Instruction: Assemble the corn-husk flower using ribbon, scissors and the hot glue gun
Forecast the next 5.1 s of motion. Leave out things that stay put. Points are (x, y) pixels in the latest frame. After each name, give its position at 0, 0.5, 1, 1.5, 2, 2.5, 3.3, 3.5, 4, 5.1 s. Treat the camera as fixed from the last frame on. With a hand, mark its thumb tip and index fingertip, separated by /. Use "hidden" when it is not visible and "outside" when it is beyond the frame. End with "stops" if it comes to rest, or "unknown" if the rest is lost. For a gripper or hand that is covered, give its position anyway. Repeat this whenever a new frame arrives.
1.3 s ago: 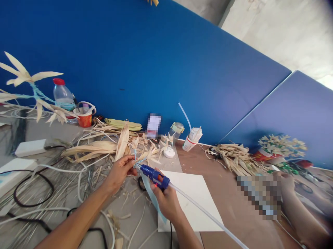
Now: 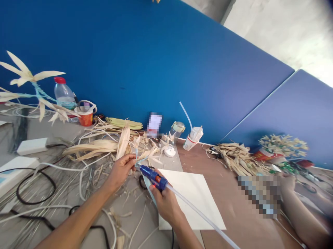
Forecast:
blue hot glue gun: (155, 178) (156, 178) (156, 181) (186, 179) (186, 189) stops
corn-husk flower with light blue ribbon: (137, 157) (138, 157) (136, 157) (136, 156) (139, 160) (141, 166) (142, 170) stops
left hand: (139, 159)/(138, 158) (140, 160)/(139, 159) (139, 159)/(138, 157) (138, 159)/(137, 157) (141, 162)/(140, 160) (143, 166)/(142, 166) (145, 169)/(142, 169) (145, 170)/(142, 170) (144, 172)/(141, 170) (144, 174)/(140, 173)
right hand: (152, 186)/(154, 170) (152, 186)/(155, 170) (152, 188)/(152, 174) (187, 181)/(179, 187) (180, 177)/(172, 182) (143, 169)/(144, 173) (147, 171)/(145, 174) stops

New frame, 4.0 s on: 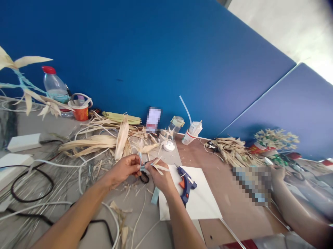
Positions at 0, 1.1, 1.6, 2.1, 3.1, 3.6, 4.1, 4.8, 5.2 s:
corn-husk flower with light blue ribbon: (142, 166) (142, 167) (142, 167) (138, 163) (142, 165) (135, 156) (140, 158) (143, 162) (141, 165)
left hand: (144, 167)/(141, 165) (144, 169)/(140, 168) (143, 168)/(140, 168) (137, 164)/(136, 164) (141, 167)/(140, 165) (135, 156)/(133, 154) (139, 159)/(136, 157) (143, 166)/(142, 166) (141, 169)/(141, 167)
right hand: (147, 166)/(144, 170) (146, 167)/(145, 170) (146, 167)/(145, 170) (150, 177)/(150, 180) (146, 166)/(145, 168) (188, 151)/(183, 146) (146, 163)/(142, 153) (146, 172)/(143, 174) (145, 174)/(140, 175)

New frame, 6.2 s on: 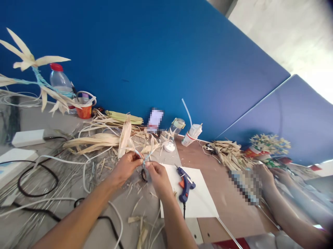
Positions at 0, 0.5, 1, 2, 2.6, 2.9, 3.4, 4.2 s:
corn-husk flower with light blue ribbon: (144, 161) (151, 160) (151, 159) (146, 160) (150, 159) (147, 160) (144, 164) (143, 164)
left hand: (144, 161)/(143, 158) (137, 150)/(135, 146) (144, 156)/(144, 153) (148, 160)/(149, 160) (145, 156)/(147, 161) (148, 160)/(148, 163) (147, 161)/(146, 168) (144, 159)/(143, 167)
right hand: (147, 163)/(144, 170) (154, 162)/(153, 165) (153, 161)/(152, 164) (147, 163)/(146, 169) (152, 161)/(151, 166) (146, 164)/(146, 168) (146, 165)/(147, 173) (145, 169)/(149, 172)

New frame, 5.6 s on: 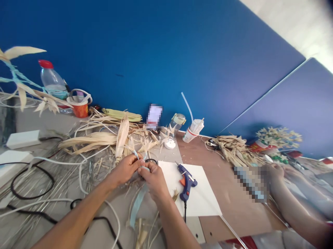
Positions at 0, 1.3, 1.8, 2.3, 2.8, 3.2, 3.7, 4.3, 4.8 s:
left hand: (145, 161)/(142, 165) (145, 163)/(140, 166) (141, 163)/(146, 162) (141, 159)/(142, 161) (140, 162)/(139, 166) (140, 164)/(140, 169) (140, 163)/(140, 167) (138, 163)/(144, 162) (135, 159)/(136, 163)

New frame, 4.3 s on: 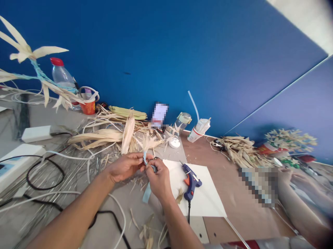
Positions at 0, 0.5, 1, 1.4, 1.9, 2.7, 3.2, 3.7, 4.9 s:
left hand: (145, 161)/(150, 160) (142, 157)/(143, 161) (145, 156)/(149, 157) (148, 158)/(150, 160) (146, 155)/(148, 159) (147, 157)/(151, 157) (150, 158)/(150, 159) (150, 157)/(146, 161) (147, 158)/(147, 158)
right hand: (149, 166)/(145, 170) (149, 162)/(145, 168) (148, 164)/(149, 168) (148, 163)/(149, 167) (149, 163)/(151, 167) (149, 162)/(151, 167) (149, 162)/(152, 166) (147, 164)/(148, 165) (148, 166)/(151, 170)

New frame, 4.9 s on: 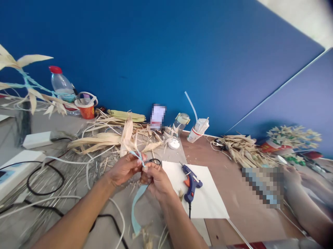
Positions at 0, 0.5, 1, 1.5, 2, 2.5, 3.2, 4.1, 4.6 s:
corn-husk flower with light blue ribbon: (143, 162) (142, 159) (142, 161) (144, 160) (144, 159) (149, 158) stops
left hand: (144, 161)/(144, 161) (146, 160)/(142, 160) (147, 161)/(145, 163) (145, 161)/(148, 163) (149, 161)/(145, 164) (145, 156)/(145, 156) (144, 155)/(145, 151) stops
right hand: (144, 169)/(148, 172) (142, 170)/(143, 174) (143, 171)/(147, 172) (143, 170)/(146, 173) (145, 166)/(145, 170) (150, 163)/(150, 167) (149, 164)/(149, 167) (148, 165)/(149, 167) (151, 163)/(152, 166)

